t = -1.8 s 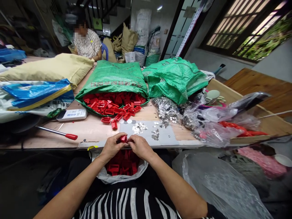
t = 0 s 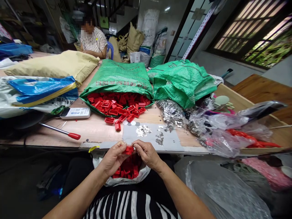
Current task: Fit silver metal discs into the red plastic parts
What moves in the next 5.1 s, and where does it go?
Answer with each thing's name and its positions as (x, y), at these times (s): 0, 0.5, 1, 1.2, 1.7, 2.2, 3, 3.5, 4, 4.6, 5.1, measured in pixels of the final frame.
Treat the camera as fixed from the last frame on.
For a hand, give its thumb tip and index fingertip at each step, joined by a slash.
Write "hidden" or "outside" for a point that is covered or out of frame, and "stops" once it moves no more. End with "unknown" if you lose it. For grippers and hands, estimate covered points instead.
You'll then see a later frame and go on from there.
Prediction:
red plastic part: (118, 126) (118, 126) (115, 128) (116, 131) (129, 147) (133, 148) (130, 146) (130, 147) (133, 153) (136, 156) (132, 150)
small yellow-handled screwdriver: hidden hidden hidden hidden hidden hidden (142, 144) (144, 143) (144, 146) (147, 151) (155, 132)
left hand: (127, 144)/(126, 148) (123, 134)/(122, 130) (118, 131)/(116, 128) (116, 132)/(116, 132) (128, 145)/(127, 141) (136, 152)/(132, 144) (132, 148)/(133, 142) (132, 149)/(133, 143) (135, 153)/(138, 149) (138, 162)/(137, 153) (134, 154)/(131, 146)
right hand: (134, 145)/(130, 149) (140, 145)/(136, 147) (172, 135)/(170, 133) (169, 133)/(167, 130) (163, 127)/(161, 127) (165, 129)/(164, 127) (139, 145)/(138, 146) (140, 144)/(137, 144) (136, 151)/(140, 148) (141, 160)/(141, 152) (154, 133)/(151, 131)

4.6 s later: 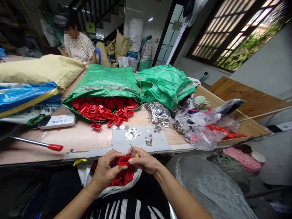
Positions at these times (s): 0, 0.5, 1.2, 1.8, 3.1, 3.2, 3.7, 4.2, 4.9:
red plastic part: (124, 161) (120, 154) (118, 152) (117, 152) (116, 151) (115, 150) (116, 147) stops
small yellow-handled screwdriver: (135, 153) (143, 134) (140, 138) (133, 145) (128, 141) (128, 142) (123, 152) stops
left hand: (126, 166)/(125, 157) (122, 158)/(120, 150) (122, 155)/(119, 148) (120, 154)/(120, 148) (119, 153)/(117, 147) (118, 152)/(117, 146) (117, 151)/(121, 141) (117, 152)/(121, 142) (117, 152)/(121, 143)
right hand: (129, 163)/(130, 155) (142, 134)/(140, 133) (135, 138)/(134, 138) (124, 145)/(127, 147) (126, 142)/(125, 146) (127, 143)/(124, 146) (125, 151)/(124, 152) stops

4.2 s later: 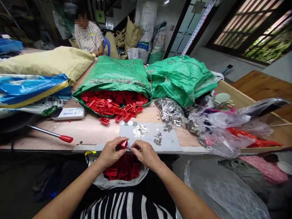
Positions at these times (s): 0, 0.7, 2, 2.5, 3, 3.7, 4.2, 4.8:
red plastic part: (124, 144) (124, 144) (127, 160) hidden hidden hidden hidden hidden
red plastic part: (104, 120) (104, 120) (104, 120) (104, 120) (106, 122) (121, 139) (125, 146) (125, 146)
small yellow-handled screwdriver: (130, 149) (130, 148) hidden hidden hidden (145, 137) (137, 144) (140, 146)
left hand: (125, 148)/(129, 139) (124, 149)/(128, 140) (125, 151)/(125, 151) (116, 134)/(113, 132) (108, 125)/(107, 120) (122, 141)/(122, 135) (127, 146)/(128, 144) (127, 148)/(128, 144)
right hand: (133, 149)/(132, 150) (131, 148)/(130, 149) (140, 147)/(133, 149) (161, 132)/(160, 132) (158, 129)/(158, 130) (140, 138)/(139, 137) (133, 145)/(131, 145) (134, 146)/(132, 143)

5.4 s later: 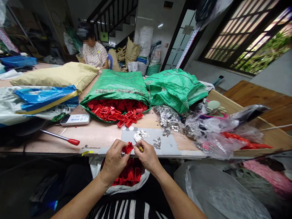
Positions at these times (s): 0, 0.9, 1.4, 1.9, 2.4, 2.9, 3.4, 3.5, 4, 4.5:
red plastic part: (128, 148) (128, 150) (131, 152) (131, 156) (132, 157) (130, 154) (127, 148) (127, 147) (127, 148) (124, 146)
small yellow-handled screwdriver: (140, 147) (140, 146) (142, 147) (141, 152) (143, 153) (151, 132) (144, 143) (141, 147) (137, 150) (138, 146)
left hand: (128, 149)/(130, 147) (130, 151)/(131, 148) (131, 153)/(133, 149) (133, 158)/(132, 155) (132, 162)/(129, 155) (132, 158)/(129, 152) (128, 150)/(128, 140) (128, 149)/(128, 139) (127, 148)/(128, 138) (128, 151)/(127, 143)
right hand: (135, 147)/(136, 149) (133, 147)/(135, 147) (135, 149)/(137, 149) (135, 155)/(135, 151) (137, 157)/(136, 152) (149, 134)/(149, 134) (139, 145)/(137, 144) (136, 149)/(133, 149) (132, 156)/(130, 154) (137, 149)/(132, 146)

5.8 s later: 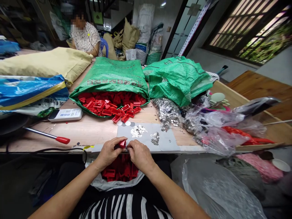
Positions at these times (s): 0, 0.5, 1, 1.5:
red plastic part: (122, 144) (119, 147) (122, 153) (121, 155)
left hand: (123, 148)/(127, 139) (123, 149)/(121, 141) (120, 149)/(122, 148) (119, 149)/(122, 150)
right hand: (130, 148)/(128, 149) (131, 155)/(126, 146) (128, 159)/(124, 150) (128, 161)/(124, 151)

